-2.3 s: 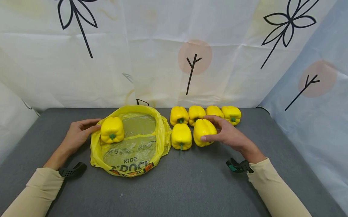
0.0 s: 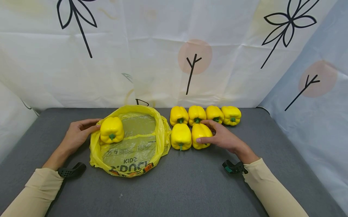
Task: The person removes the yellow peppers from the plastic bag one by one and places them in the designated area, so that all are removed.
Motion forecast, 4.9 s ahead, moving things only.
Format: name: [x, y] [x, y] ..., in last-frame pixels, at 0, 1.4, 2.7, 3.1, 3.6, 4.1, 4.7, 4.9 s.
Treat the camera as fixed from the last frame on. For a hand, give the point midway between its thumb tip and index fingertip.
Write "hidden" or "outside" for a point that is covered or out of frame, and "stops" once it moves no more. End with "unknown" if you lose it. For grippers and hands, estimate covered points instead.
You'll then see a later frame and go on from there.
right hand: [199, 130] [199, 130] [203, 125] [200, 121] [187, 115] [171, 111] [149, 111] [142, 112]

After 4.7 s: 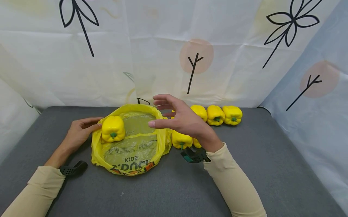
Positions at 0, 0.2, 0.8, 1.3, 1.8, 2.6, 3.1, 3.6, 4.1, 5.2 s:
right hand: [151, 110] [143, 111] [123, 110] [114, 107] [115, 111] [113, 118] [114, 120] [112, 122] [111, 123] [111, 118]

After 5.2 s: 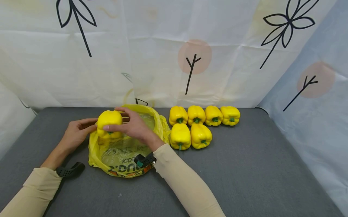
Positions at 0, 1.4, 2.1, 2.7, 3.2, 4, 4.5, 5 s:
yellow bell pepper: [109, 124] [109, 118] [136, 118] [165, 121] [190, 121] [220, 120] [226, 125] [224, 131]
right hand: [108, 118] [109, 111] [135, 112] [164, 116] [190, 116] [221, 116] [227, 120] [225, 126]

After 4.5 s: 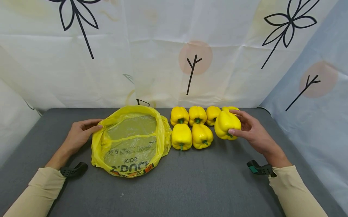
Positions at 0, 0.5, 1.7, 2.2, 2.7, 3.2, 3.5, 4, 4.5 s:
yellow bell pepper: [227, 125] [226, 131] [222, 135] stops
right hand: [228, 120] [227, 126] [222, 130] stops

